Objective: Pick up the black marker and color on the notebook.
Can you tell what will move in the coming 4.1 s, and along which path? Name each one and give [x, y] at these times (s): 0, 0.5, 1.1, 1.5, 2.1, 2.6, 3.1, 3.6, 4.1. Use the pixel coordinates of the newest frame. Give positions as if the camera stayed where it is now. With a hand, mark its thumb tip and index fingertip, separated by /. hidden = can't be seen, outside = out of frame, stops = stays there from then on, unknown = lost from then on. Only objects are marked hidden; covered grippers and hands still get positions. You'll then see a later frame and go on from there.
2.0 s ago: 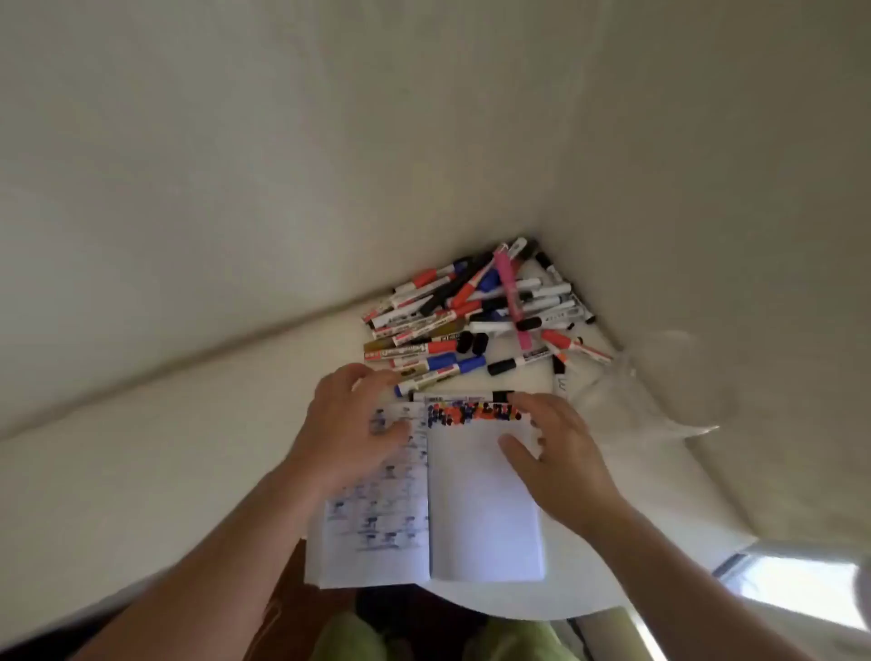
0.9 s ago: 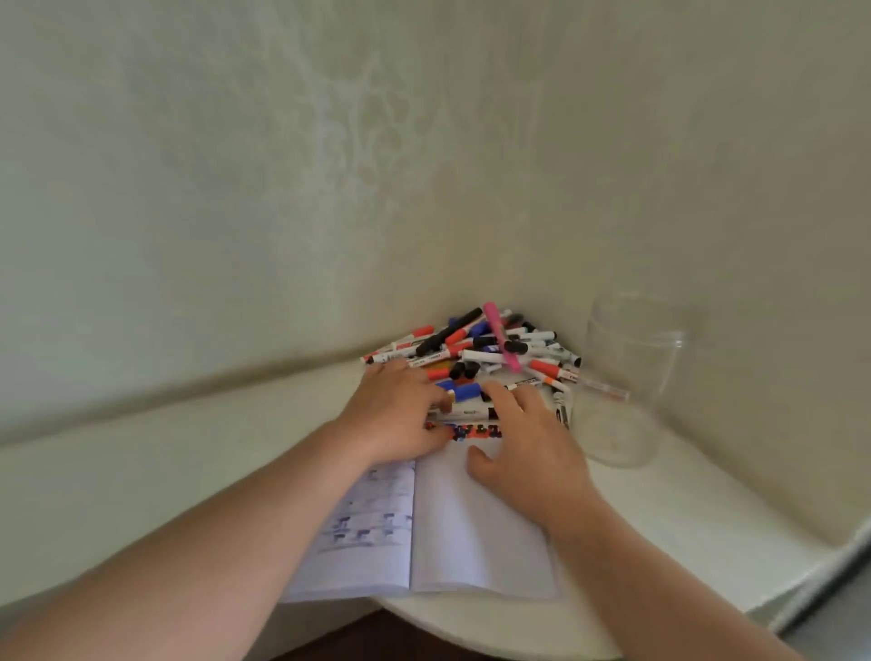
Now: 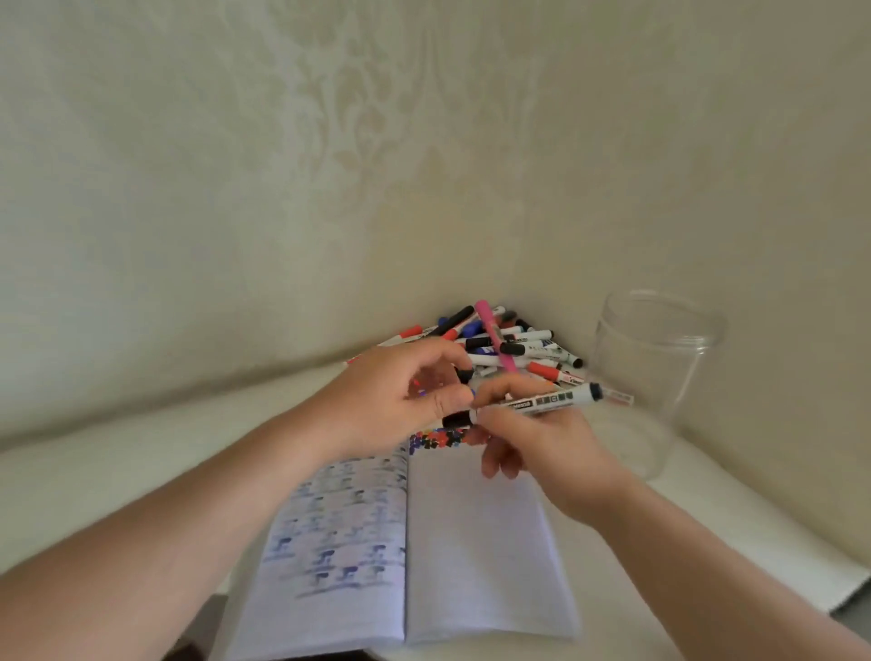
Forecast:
white marker with black cap: [524, 406] [496, 393] [524, 412] [486, 392] [477, 400] [474, 403] [479, 399] [487, 382] [431, 370]
left hand: [475, 395]/[472, 372] [455, 401]/[461, 397] [438, 478]/[446, 401] [405, 474]/[414, 432] [403, 466]/[419, 430] [402, 468]/[423, 427] [403, 470]/[422, 428] [405, 434]/[390, 386] [386, 396]/[385, 368]
right hand: [479, 407]/[475, 413] [454, 378]/[460, 378] [472, 436]/[485, 429] [437, 407]/[451, 409] [435, 416]/[447, 425] [434, 418]/[450, 427] [439, 418]/[451, 425] [436, 390]/[457, 393] [451, 369]/[435, 368]

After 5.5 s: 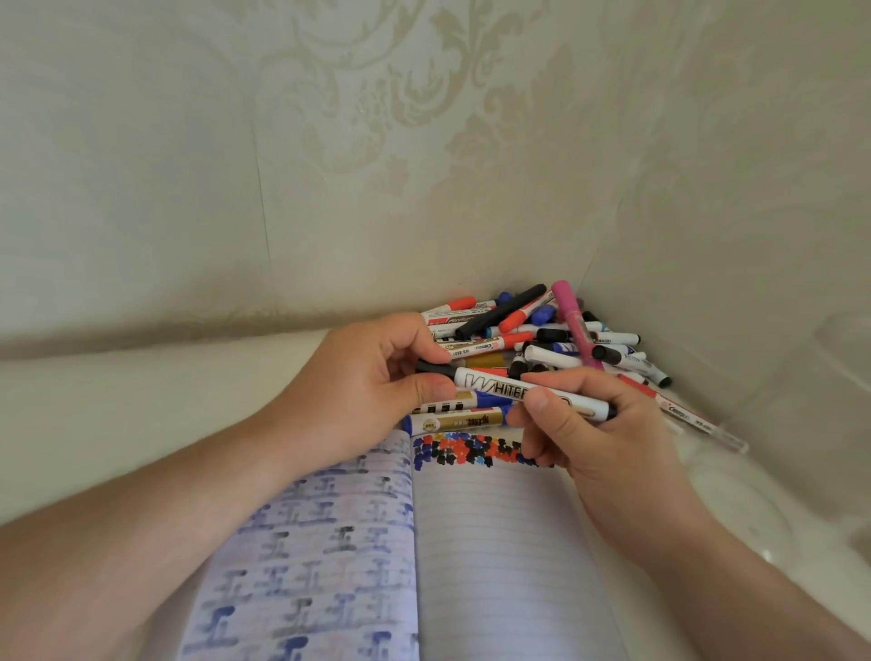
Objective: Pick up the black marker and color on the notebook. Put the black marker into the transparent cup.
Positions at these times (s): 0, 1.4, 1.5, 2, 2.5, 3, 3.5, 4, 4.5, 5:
white marker with black cap: [517, 391] [812, 457] stops
white marker with black cap: [664, 461] [664, 461] [668, 474] [636, 393] [581, 388] [569, 403] [621, 410] [588, 420] [582, 424] [590, 419]
left hand: [456, 389]/[453, 364] [507, 427]/[509, 410] [503, 421]/[507, 417] [535, 419]/[551, 363] [514, 385]/[510, 390] [531, 405]/[520, 405] [489, 501]/[496, 441] [487, 510]/[496, 450] stops
right hand: [539, 392]/[521, 381] [781, 471]/[753, 453] [653, 526]/[654, 491] [643, 384]/[669, 397] [525, 354]/[541, 380] [527, 383]/[557, 397] [530, 431]/[558, 439] [520, 439]/[540, 451] [518, 445]/[541, 454] [522, 438]/[541, 451]

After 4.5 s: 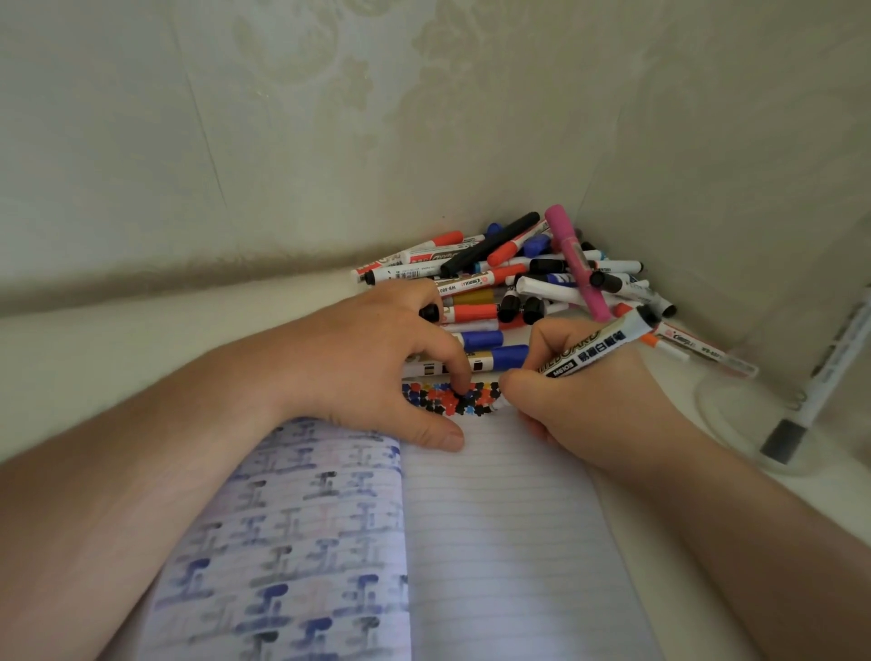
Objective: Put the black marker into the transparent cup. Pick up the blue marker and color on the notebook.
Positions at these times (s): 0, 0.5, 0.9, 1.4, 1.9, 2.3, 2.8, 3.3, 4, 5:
white marker with black cap: [578, 357] [587, 351] [614, 336] [579, 299] [531, 304] [523, 313] outside outside [853, 381] [853, 381]
white and gold marker with blue cap: [470, 361] [470, 361] [470, 361] [470, 361] [470, 361] [470, 361] [470, 361] [510, 328] [506, 338] [569, 323]
left hand: [470, 448]/[483, 388] [470, 449]/[481, 388] [455, 390]/[487, 333] [455, 310]/[469, 276] [431, 238]/[444, 283] [446, 253]/[455, 289] [486, 375]/[474, 353] [490, 329]/[497, 332] [507, 349]/[526, 310] [530, 334]/[528, 344]
right hand: [508, 381]/[533, 389] [512, 374]/[533, 385] [517, 352]/[543, 362] [640, 288]/[551, 275] [544, 320]/[536, 286] [521, 319]/[531, 305] outside outside [504, 362]/[523, 334] [515, 306]/[553, 337]

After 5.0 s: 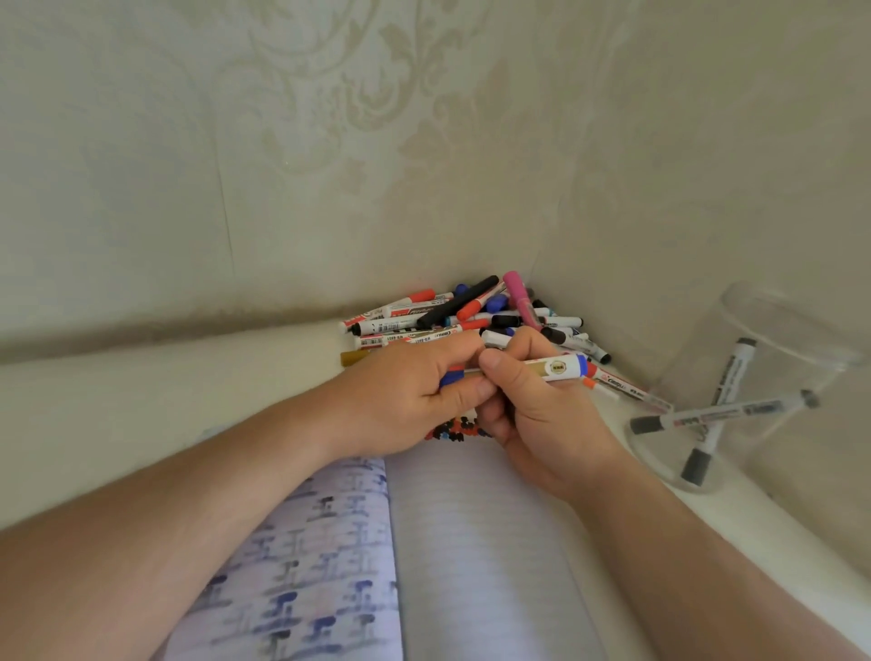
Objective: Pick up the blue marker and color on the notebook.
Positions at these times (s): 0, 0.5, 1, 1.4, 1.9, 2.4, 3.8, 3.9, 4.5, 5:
white and gold marker with blue cap: [524, 371] [527, 362] [570, 386] [544, 399] [535, 404] [542, 401] [535, 367] [541, 363] [494, 361] [633, 326]
left hand: [495, 379]/[494, 387] [500, 375]/[493, 386] [460, 474]/[461, 424] [463, 483]/[454, 421] [462, 479]/[452, 419] [463, 478]/[452, 419] [441, 357]/[467, 349] [438, 353]/[463, 346] [435, 330]/[432, 358] [466, 409]/[485, 370]
right hand: [483, 357]/[512, 381] [485, 344]/[518, 372] [525, 383]/[534, 394] [491, 408]/[516, 419] [484, 416]/[508, 426] [487, 416]/[511, 426] [556, 359]/[507, 350] [567, 355]/[528, 347] [526, 365]/[518, 366] [682, 317]/[757, 292]

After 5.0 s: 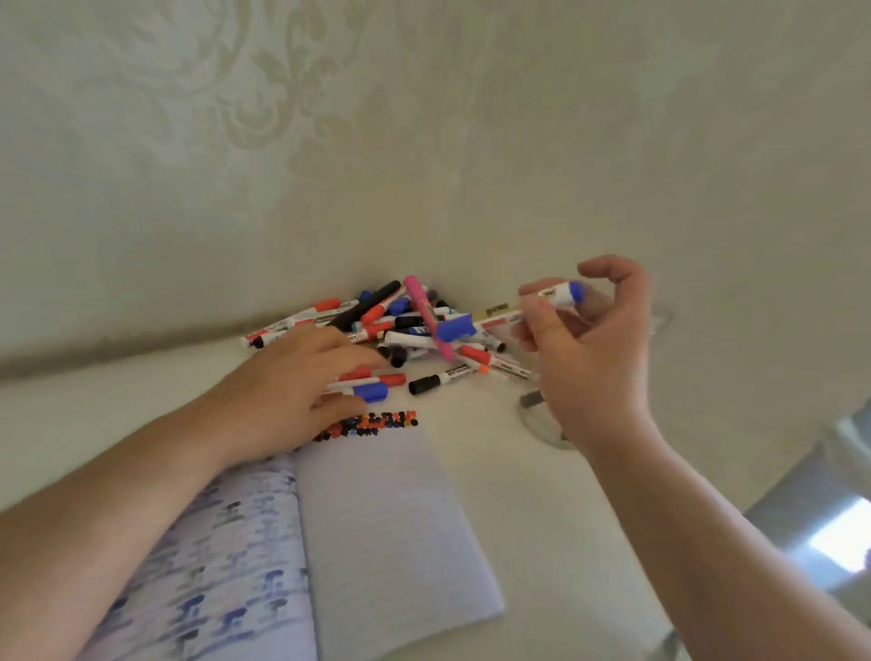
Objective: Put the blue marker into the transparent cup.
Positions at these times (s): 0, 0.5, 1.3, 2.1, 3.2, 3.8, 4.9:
white and gold marker with blue cap: [510, 313] [587, 381] stops
white and gold marker with blue cap: [357, 393] [345, 396] [377, 355] [419, 376] [437, 384] [439, 385] [461, 358]
left hand: [372, 403]/[388, 365] [359, 405]/[348, 386] [379, 382]/[354, 307] [401, 398]/[389, 393] [360, 460]/[363, 415] [360, 461]/[363, 416] [322, 393]/[328, 379]
right hand: [536, 301]/[580, 276] [654, 287]/[649, 302] [384, 384]/[406, 384] [384, 368]/[414, 383] [397, 401]/[419, 409] [397, 406]/[419, 413] [414, 364]/[434, 354]

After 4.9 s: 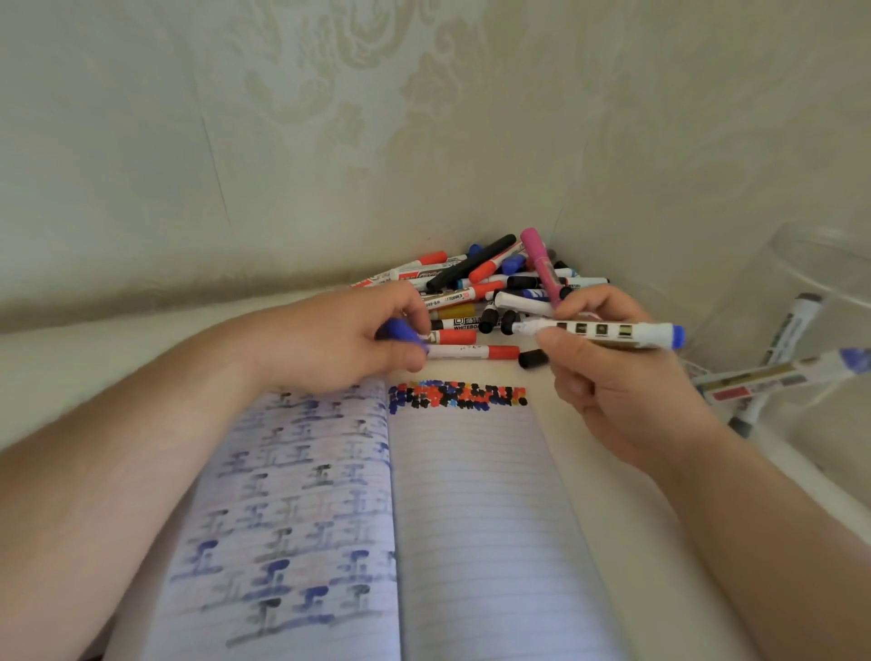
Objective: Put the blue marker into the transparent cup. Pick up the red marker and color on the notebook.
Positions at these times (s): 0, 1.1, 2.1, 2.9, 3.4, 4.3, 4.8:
white and gold marker with blue cap: [599, 333] [497, 309] outside [759, 352] stops
slim white marker with red cap: [463, 352] [463, 352] [463, 352] [491, 328] [500, 328] [536, 333] [542, 342]
left hand: [419, 355]/[426, 340] [425, 273]/[444, 299] [419, 363]/[412, 343] [435, 307]/[440, 323] [464, 345]/[475, 335] [481, 341]/[489, 360] [503, 361]/[495, 361]
right hand: [530, 334]/[558, 324] [544, 313]/[534, 303] outside [579, 322]/[572, 300] [508, 300]/[486, 324] [506, 317]/[524, 332] [491, 333]/[526, 348]

